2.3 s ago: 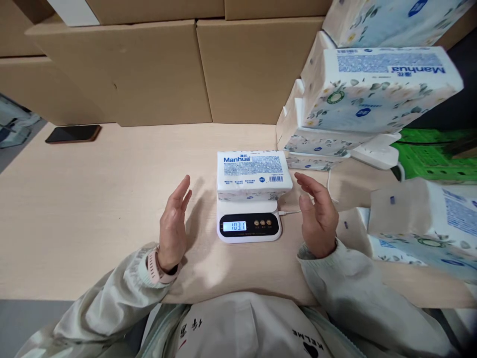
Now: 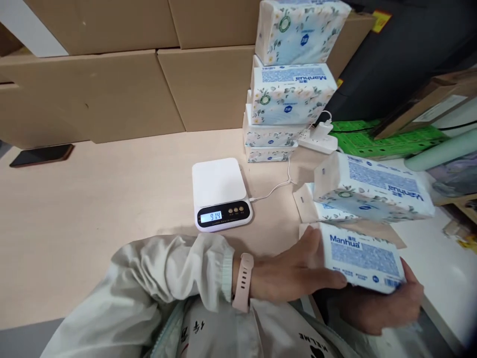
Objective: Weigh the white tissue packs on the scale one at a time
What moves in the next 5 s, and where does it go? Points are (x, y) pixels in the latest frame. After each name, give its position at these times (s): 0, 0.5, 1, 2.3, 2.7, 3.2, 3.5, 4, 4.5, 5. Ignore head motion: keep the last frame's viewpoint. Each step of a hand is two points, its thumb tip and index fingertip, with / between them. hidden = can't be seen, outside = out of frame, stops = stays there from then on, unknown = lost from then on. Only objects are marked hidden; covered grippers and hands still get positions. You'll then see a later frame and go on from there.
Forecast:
white Manhua tissue pack: (358, 259) (359, 237) stops
white Manhua tissue pack: (373, 187) (384, 184) (250, 176) (221, 170) stops
left hand: (390, 296)/(366, 231) (381, 176)/(366, 179) (186, 212)/(208, 165) (154, 200)/(162, 177) stops

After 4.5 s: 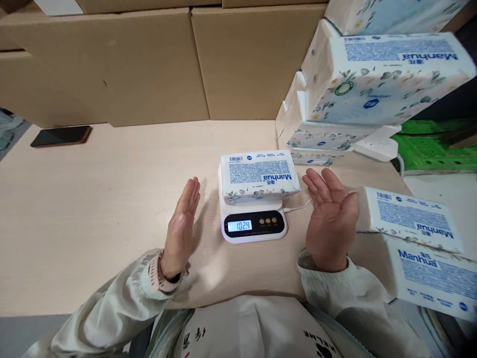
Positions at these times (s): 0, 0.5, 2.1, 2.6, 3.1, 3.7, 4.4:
white Manhua tissue pack: (426, 277) (426, 277) (426, 277) (426, 277) (404, 247) (254, 172) (257, 173)
left hand: (180, 209)/(192, 182) (180, 209)/(191, 181) (121, 143)/(82, 144) (386, 301)/(369, 251) (339, 340)/(352, 250) (217, 206)/(215, 175) (184, 202)/(194, 180)

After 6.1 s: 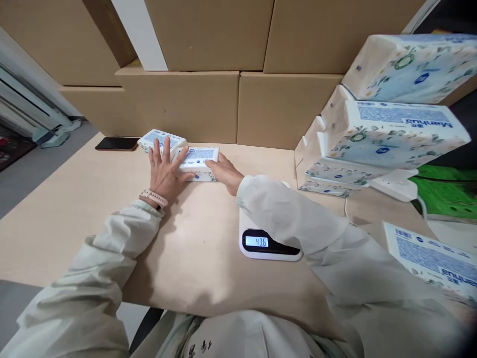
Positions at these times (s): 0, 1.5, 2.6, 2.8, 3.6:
white Manhua tissue pack: (197, 163) (205, 142) stops
white Manhua tissue pack: (429, 261) (357, 203) (280, 193) stops
left hand: (200, 173)/(187, 148) (329, 217)/(332, 195) (210, 201)/(235, 194) (209, 201)/(236, 194) (210, 202)/(238, 197)

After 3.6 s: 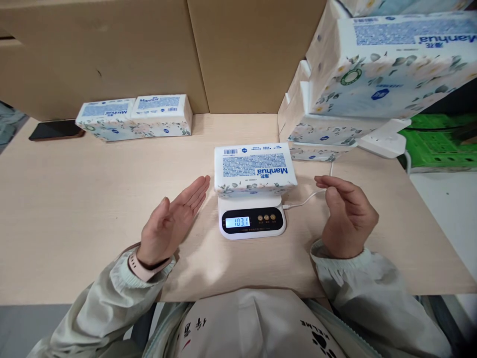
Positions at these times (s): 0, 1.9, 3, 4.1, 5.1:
white Manhua tissue pack: (394, 68) (394, 68) (249, 169) stops
left hand: (167, 193)/(205, 180) (40, 66)/outside unknown
right hand: (326, 187)/(322, 179) (30, 165)/(53, 125) (286, 202)/(299, 162) (343, 198)/(338, 167) (338, 199)/(325, 171)

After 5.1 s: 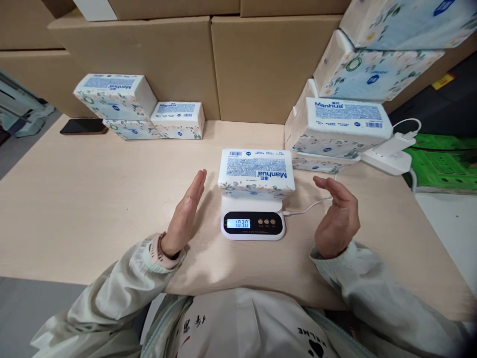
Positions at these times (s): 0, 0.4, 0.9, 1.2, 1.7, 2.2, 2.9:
white Manhua tissue pack: (256, 172) (256, 172) (243, 145) (177, 84) (167, 97) stops
white Manhua tissue pack: (341, 127) (341, 127) (341, 127) (341, 127) (341, 127) (332, 127) (252, 171)
left hand: (188, 194)/(203, 171) (189, 195)/(204, 172) (217, 158)/(222, 130) (180, 99)/(147, 63) (211, 97)/(204, 84) (300, 96)/(330, 103) (178, 190)/(200, 168)
right hand: (336, 208)/(325, 180) (337, 208)/(319, 182) (260, 171)/(274, 129) unknown

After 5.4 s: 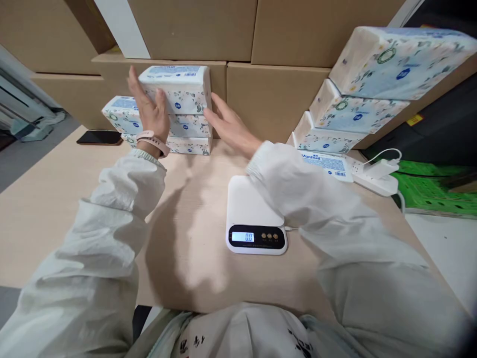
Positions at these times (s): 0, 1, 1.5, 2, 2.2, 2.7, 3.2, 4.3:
white Manhua tissue pack: (324, 166) (303, 167) (264, 187) stops
left hand: (160, 85)/(135, 66) (271, 151)/(292, 147) (198, 190)/(218, 190) (185, 188)/(208, 188) (185, 188)/(208, 188) (187, 188)/(210, 189) (185, 188)/(210, 188) (197, 187)/(216, 187)
right hand: (217, 97)/(204, 101) (342, 189)/(336, 155) (336, 207)/(327, 189) (362, 211)/(325, 199) (365, 211)/(325, 201) (368, 213)/(324, 204) (364, 212)/(323, 203) (342, 203)/(314, 200)

